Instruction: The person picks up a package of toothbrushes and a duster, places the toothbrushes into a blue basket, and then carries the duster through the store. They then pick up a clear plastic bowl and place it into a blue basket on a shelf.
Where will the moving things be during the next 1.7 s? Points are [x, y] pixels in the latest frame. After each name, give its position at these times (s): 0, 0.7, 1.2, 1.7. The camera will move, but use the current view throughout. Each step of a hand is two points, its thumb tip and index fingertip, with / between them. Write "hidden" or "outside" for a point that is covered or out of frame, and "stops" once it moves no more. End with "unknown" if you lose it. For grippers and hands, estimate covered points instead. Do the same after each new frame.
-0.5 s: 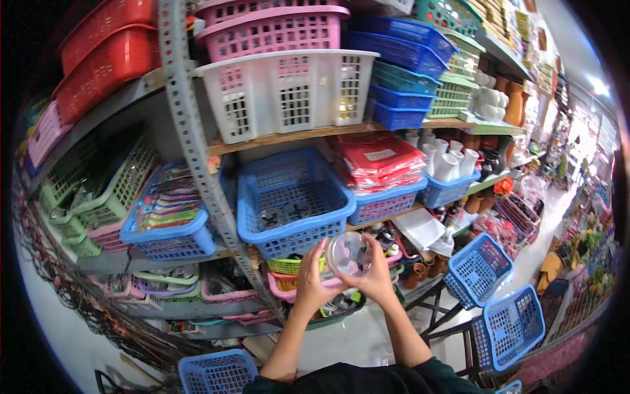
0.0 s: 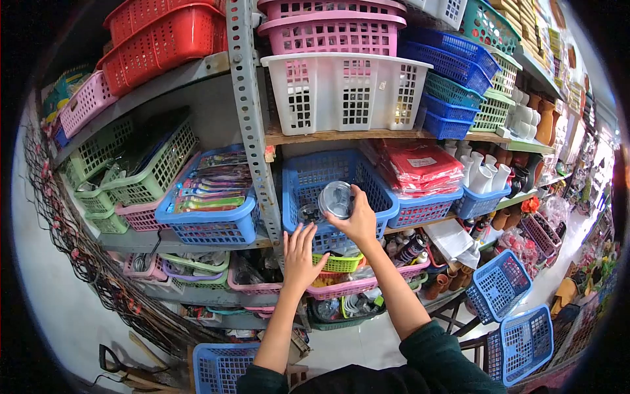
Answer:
clear plastic bowl: [337, 200] [352, 230] [350, 247] [347, 249]
large blue plastic basket: [333, 196] [337, 211] stops
left hand: [326, 254]/[314, 227] [331, 272]/[312, 271] [328, 275]/[308, 275] [329, 276]/[307, 276]
right hand: [327, 214]/[355, 186] [346, 244]/[369, 219] [364, 263]/[351, 234] [362, 263]/[345, 231]

